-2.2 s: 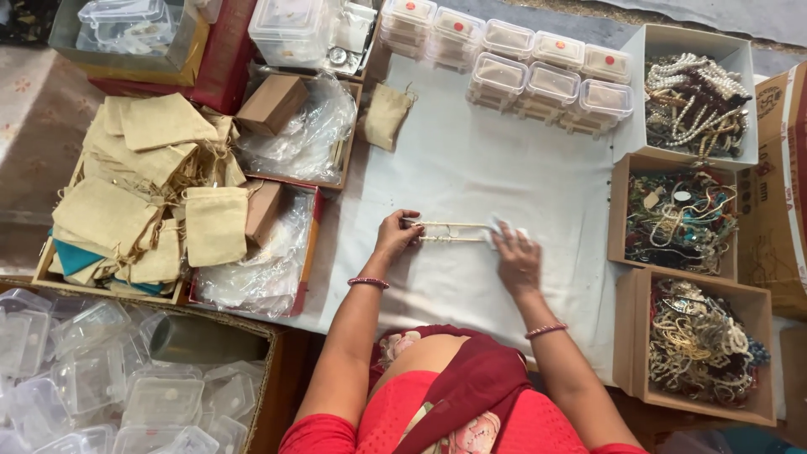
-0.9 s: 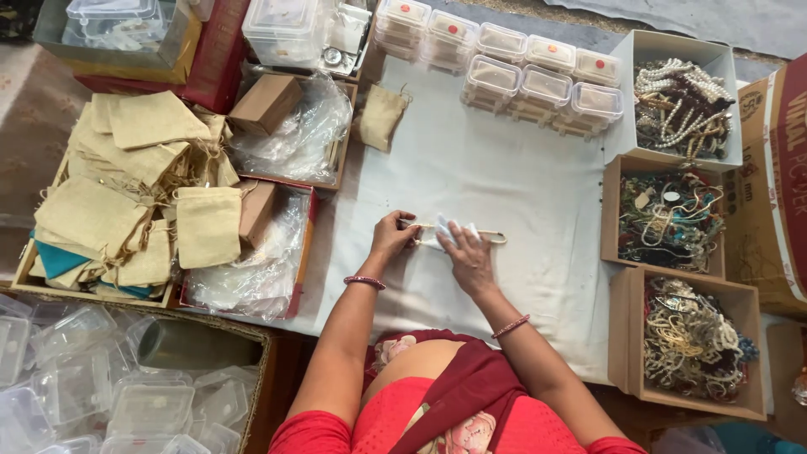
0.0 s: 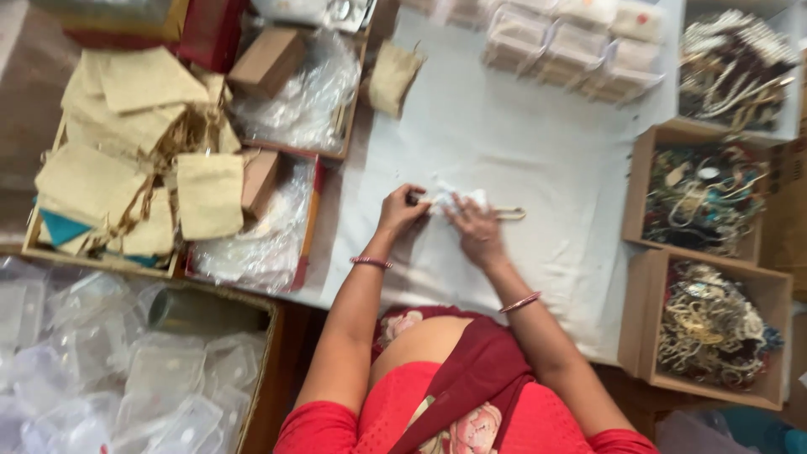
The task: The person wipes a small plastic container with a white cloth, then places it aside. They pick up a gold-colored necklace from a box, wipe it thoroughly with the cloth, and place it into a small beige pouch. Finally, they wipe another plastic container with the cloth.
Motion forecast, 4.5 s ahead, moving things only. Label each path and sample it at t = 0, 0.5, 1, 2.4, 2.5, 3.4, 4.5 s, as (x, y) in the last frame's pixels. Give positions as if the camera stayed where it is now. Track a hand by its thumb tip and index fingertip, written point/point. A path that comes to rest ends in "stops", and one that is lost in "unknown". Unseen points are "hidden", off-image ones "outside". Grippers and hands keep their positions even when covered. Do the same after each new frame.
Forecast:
white wiping cloth: (454, 202) (525, 187) (520, 197) (512, 192) (539, 194) (511, 174) (502, 188)
left hand: (428, 203)/(423, 193) (431, 195)/(431, 193) (434, 196)/(430, 194) (438, 206)/(436, 203) (440, 206)/(436, 203) (446, 208)/(455, 195) (448, 210)/(445, 206)
right hand: (467, 225)/(444, 206) (529, 207)/(526, 190) (516, 220)/(514, 196) (517, 206)/(503, 187) (540, 207)/(528, 188) (512, 192)/(503, 179) (508, 204)/(495, 193)

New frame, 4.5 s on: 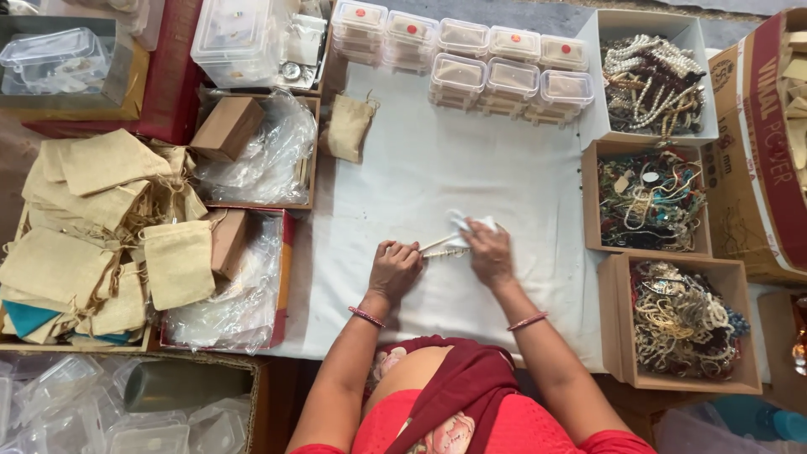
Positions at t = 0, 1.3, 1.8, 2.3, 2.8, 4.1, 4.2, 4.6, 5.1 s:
cream beaded necklace: (441, 247) (486, 230) (490, 235) (463, 241) (457, 239) (445, 238) (454, 239) (453, 241) (467, 241)
white wiping cloth: (468, 227) (457, 228) (456, 233) (507, 240) (477, 226) (460, 230) (488, 229) (471, 221) (512, 221)
left hand: (420, 255)/(416, 251) (430, 262)/(426, 237) (439, 265)/(438, 236) (435, 263)/(425, 239) (433, 263)/(430, 242) (423, 258)/(424, 247) (425, 258)/(424, 244) (430, 260)/(431, 247) (425, 258)/(425, 251)
right hand: (476, 241)/(462, 232) (472, 244)/(454, 231) (470, 249)/(451, 234) (510, 247)/(504, 243) (485, 241)/(473, 230) (461, 251)/(458, 234) (482, 248)/(480, 233) (466, 239)/(454, 216) (517, 242)/(504, 223)

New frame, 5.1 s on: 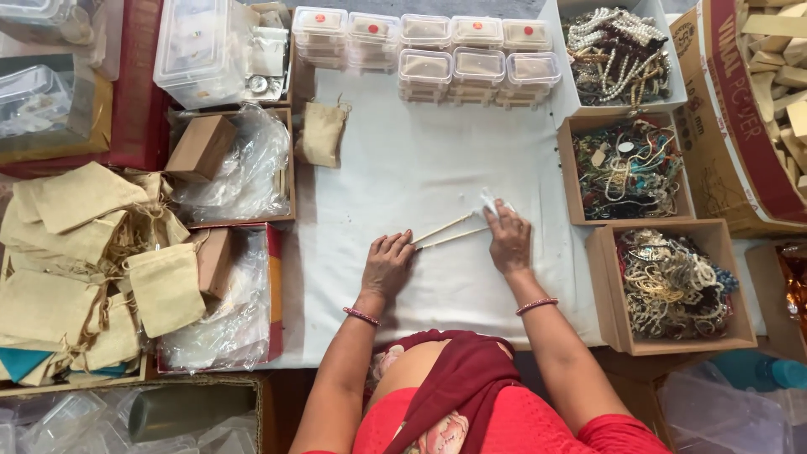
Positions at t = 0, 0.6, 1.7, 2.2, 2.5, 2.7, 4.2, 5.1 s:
cream beaded necklace: (450, 231) (454, 229) (478, 221) (467, 228) (456, 218) (455, 202) (438, 224) (463, 211)
white wiping cloth: (493, 206) (494, 211) (445, 222) (515, 200) (496, 202) (503, 185) (474, 205) (426, 221)
left hand: (411, 253)/(411, 247) (415, 252)/(413, 250) (420, 253)/(417, 249) (418, 248)/(416, 242) (405, 214)/(408, 213) (401, 209)/(403, 207) (407, 248)/(404, 240) (406, 249)/(410, 233)
right hand: (501, 226)/(486, 208) (500, 228)/(486, 212) (449, 241)/(436, 226) (501, 218)/(499, 203) (499, 219)/(498, 213) (502, 206)/(502, 199) (483, 223)/(470, 209) (436, 237)/(418, 225)

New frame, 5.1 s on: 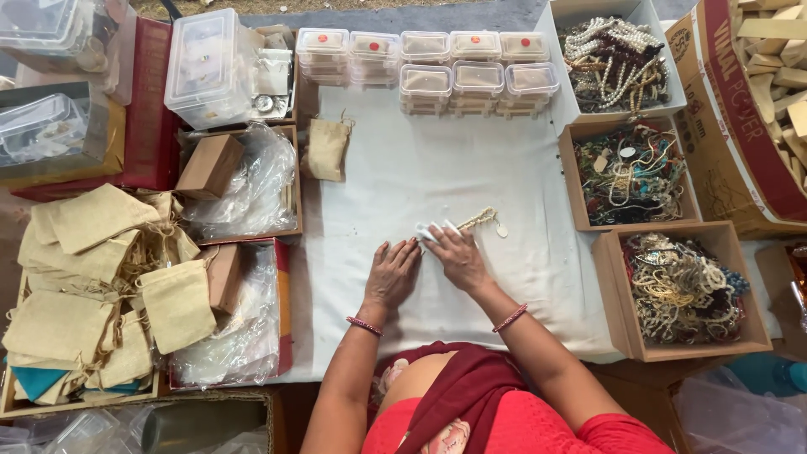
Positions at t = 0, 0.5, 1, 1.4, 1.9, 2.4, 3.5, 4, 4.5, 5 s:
cream beaded necklace: (470, 223) (454, 231) (455, 230) (449, 233) (473, 223) (461, 225) (449, 239) (440, 249) (457, 241) (458, 249)
white wiping cloth: (434, 233) (465, 207) (487, 213) (453, 222) (443, 227) (451, 222) (477, 228) (448, 221) (548, 198) (548, 198)
left hand: (415, 262)/(417, 246) (416, 263)/(418, 242) (417, 263)/(420, 244) (415, 263)/(416, 247) (417, 263)/(420, 243) (421, 269)/(421, 254) (423, 267)/(413, 252) (421, 267)/(413, 254) (419, 265)/(413, 263) (423, 268)/(413, 260)
right hand: (444, 249)/(425, 238) (472, 227)/(456, 210) (498, 229)/(478, 213) (462, 236)/(441, 224) (460, 242)/(438, 226) (461, 233)/(450, 221) (491, 238)/(473, 223) (440, 249)/(436, 227) (505, 208)/(515, 185) (494, 232)/(496, 228)

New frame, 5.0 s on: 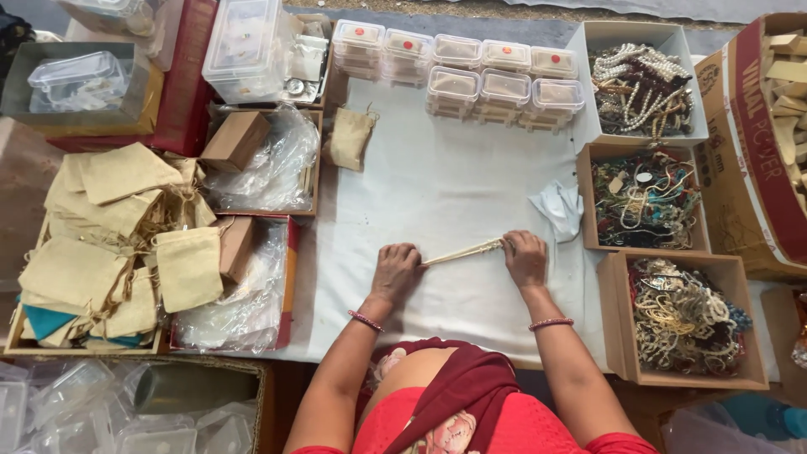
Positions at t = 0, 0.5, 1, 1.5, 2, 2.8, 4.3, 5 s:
cream beaded necklace: (464, 252) (456, 245) (430, 247) (431, 249) (437, 252) (427, 244) (435, 247) (422, 237)
left hand: (427, 267)/(419, 258) (430, 250)/(430, 248) (421, 225)/(431, 215) (415, 223)/(438, 228) (434, 251)/(428, 256) (430, 249)/(428, 248) (440, 256)/(439, 259) (434, 238)/(434, 243)
right hand: (501, 241)/(503, 237) (440, 245)/(440, 237) (436, 252)/(445, 250) (442, 235)/(441, 238) (438, 246)/(441, 238) (440, 241)/(443, 235) (448, 236)/(454, 234) (435, 250)/(439, 247)

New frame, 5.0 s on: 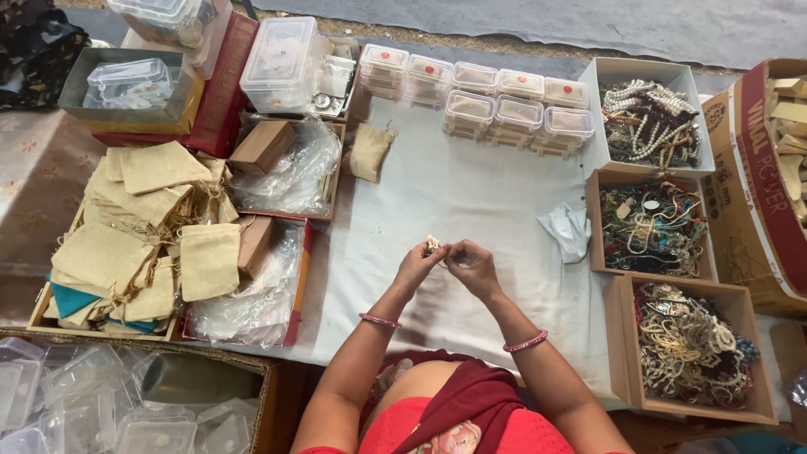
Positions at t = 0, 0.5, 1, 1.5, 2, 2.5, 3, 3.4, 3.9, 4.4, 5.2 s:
cream beaded necklace: (434, 245) (440, 247) (440, 250) (445, 255) (444, 252) (444, 253) (440, 256) (441, 256) (446, 256) (449, 262) (450, 270)
left hand: (446, 247)/(445, 252) (445, 256)/(447, 252) (440, 254)/(440, 252) (442, 260)/(446, 261) (441, 259)/(446, 258) (434, 244)/(442, 252) (433, 242)/(436, 252) (433, 240)/(435, 249) (447, 251)/(444, 260) (448, 256)/(442, 262) (450, 264)/(446, 271)
right hand: (446, 258)/(450, 255) (452, 249)/(452, 244) (447, 255)/(445, 243) (445, 259)/(440, 250) (448, 256)/(441, 241) (454, 247)/(444, 233) (446, 253)/(441, 238) (446, 253)/(443, 238) (452, 251)/(450, 249) (472, 252)/(438, 262) (460, 253)/(460, 244)

